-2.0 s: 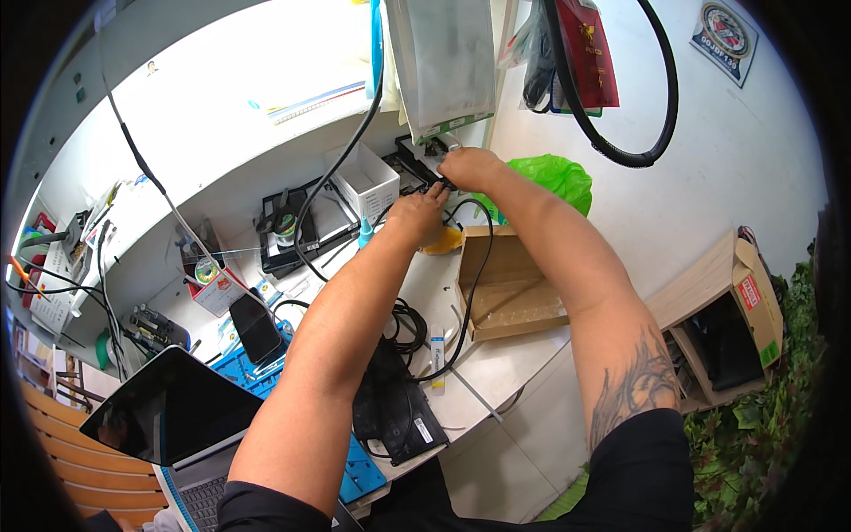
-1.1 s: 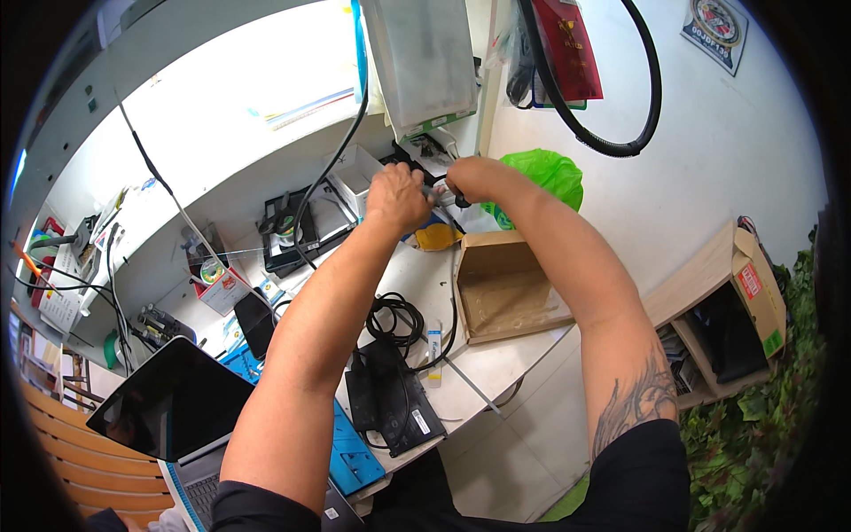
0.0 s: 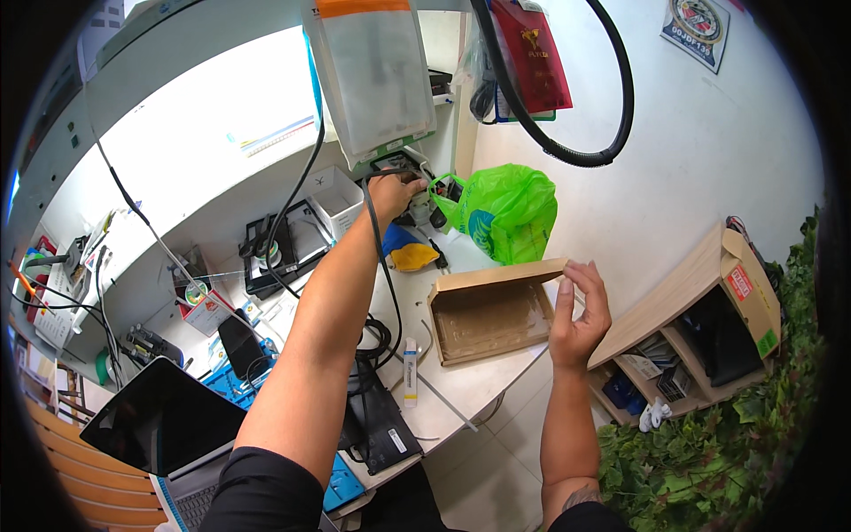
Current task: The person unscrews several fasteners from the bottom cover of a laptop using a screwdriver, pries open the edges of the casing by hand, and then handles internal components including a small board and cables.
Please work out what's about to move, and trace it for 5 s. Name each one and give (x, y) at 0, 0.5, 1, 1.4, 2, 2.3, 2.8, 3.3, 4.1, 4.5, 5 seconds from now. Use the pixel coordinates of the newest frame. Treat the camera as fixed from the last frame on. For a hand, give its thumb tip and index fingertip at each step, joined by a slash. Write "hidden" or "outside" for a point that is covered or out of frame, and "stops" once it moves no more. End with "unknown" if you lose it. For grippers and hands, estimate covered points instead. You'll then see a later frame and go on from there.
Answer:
black laptop charger with cable: (376, 340) (375, 342) (366, 327) (361, 335) (359, 319) (345, 323) (339, 294) (274, 422) (221, 371) (303, 394) (310, 396)
left hand: (426, 183)/(417, 181) (434, 190)/(420, 182) (359, 235)/(367, 228) (308, 358)/(316, 341) (321, 330)/(321, 326) (347, 359)/(337, 351) (316, 307)/(313, 276) (268, 438)/(255, 428) (256, 392)/(211, 338) (282, 398)/(286, 380) (153, 328)/(153, 298)
right hand: (565, 281)/(565, 270) (555, 321)/(559, 308) (415, 379)/(416, 363) (371, 420)/(380, 407) (393, 344)/(398, 323) (411, 292)/(362, 304) (407, 289)/(375, 309) (336, 345)/(316, 332) (238, 394)/(232, 382) (311, 399)/(312, 362) (371, 427)/(363, 413)

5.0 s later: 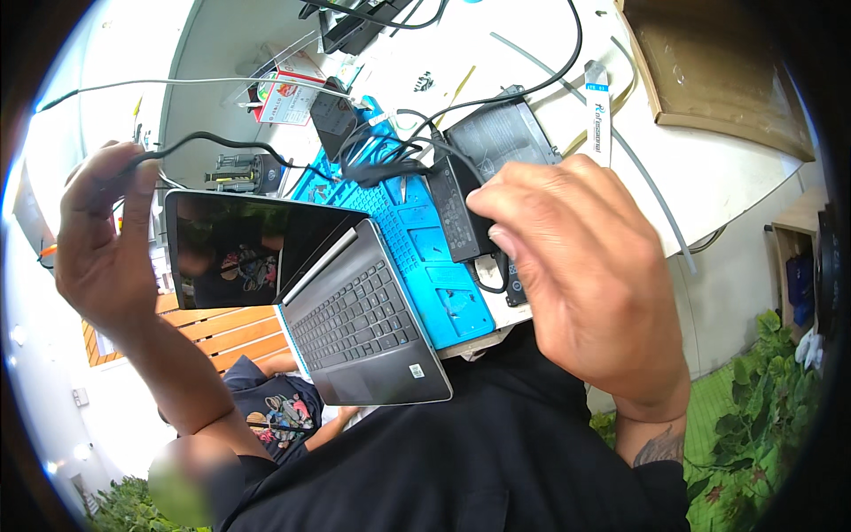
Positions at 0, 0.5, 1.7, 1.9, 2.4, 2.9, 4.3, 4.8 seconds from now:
black laptop charger with cable: (376, 170) (284, 153) (273, 288) (288, 298) (283, 300) (274, 294) (267, 264) (149, 302)
gray laptop: (319, 273) (319, 273) (319, 273) (319, 273) (340, 246) (356, 231) (347, 247) (315, 332)
left hand: (143, 173)/(121, 146) (110, 246)/(101, 231) (272, 305)/(276, 299) (289, 312)/(291, 302) (297, 316)/(294, 309) (294, 312)/(292, 309) (128, 233)/(128, 215) (185, 301)/(173, 295)
right hand: (510, 231)/(492, 200) (462, 242)/(449, 225) (365, 127)/(357, 118) (444, 221)/(436, 207) (534, 287)/(539, 273) (554, 262)/(553, 263) (511, 325)/(527, 342) (270, 289)/(292, 269)

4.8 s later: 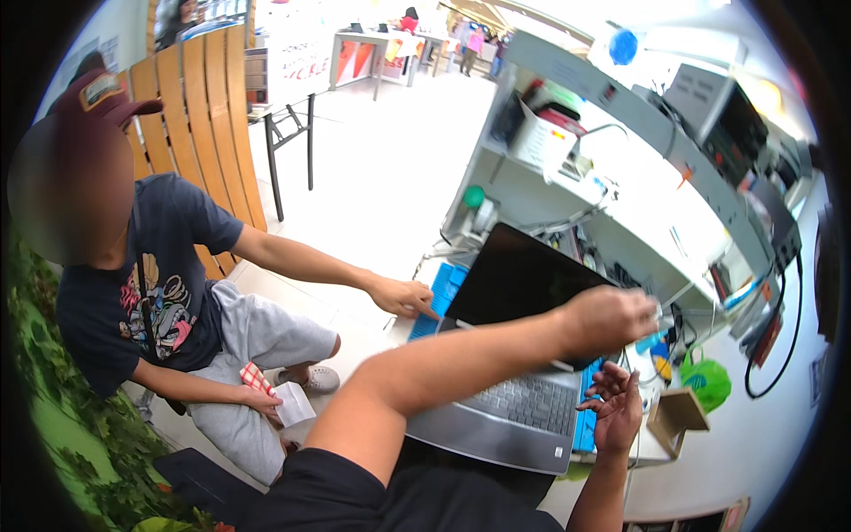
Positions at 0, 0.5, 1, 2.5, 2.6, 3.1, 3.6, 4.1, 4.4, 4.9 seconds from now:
black laptop charger with cable: (658, 323) (652, 322) (651, 310) (613, 359) (613, 357) (642, 254) (587, 215) (563, 213) (480, 218) (425, 278)
gray laptop: (519, 379) (519, 379) (519, 379) (513, 359) stops
left hand: (634, 329)/(640, 323) (623, 353)/(638, 342) (397, 374)/(394, 372) (408, 396)/(403, 402) (404, 399)/(404, 405) (422, 446)/(425, 438) (389, 427)/(391, 425) (418, 328)/(416, 315) (478, 186)/(476, 194) (425, 278)/(423, 279)
right hand: (636, 376)/(612, 369) (650, 320)/(636, 314) (668, 305)/(661, 309) (639, 272)/(638, 282) (645, 269)/(640, 278) (656, 247)/(653, 253) (597, 206)/(603, 201) (576, 194)/(577, 200) (480, 211)/(484, 209) (510, 212)/(514, 190)

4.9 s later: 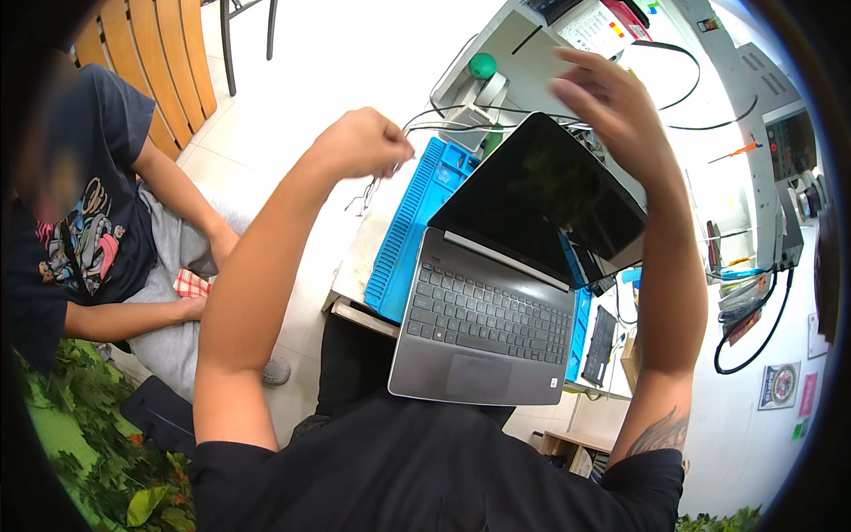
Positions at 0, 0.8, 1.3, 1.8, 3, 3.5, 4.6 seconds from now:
black laptop charger with cable: (411, 154) (419, 196) (425, 200) (428, 204) (424, 201) (422, 203) (415, 207)
left hand: (412, 153)/(407, 155) (403, 213)/(408, 197) (412, 222)/(420, 194) (409, 219)/(418, 190) (409, 218)/(410, 194) (409, 221)/(408, 201) (387, 335)/(386, 295)
right hand: (560, 91)/(560, 66) (574, 363)/(572, 365) (565, 371)/(565, 372) (565, 371)/(568, 376) (567, 371)/(567, 375) (566, 373)/(566, 367) (560, 374)/(557, 365)

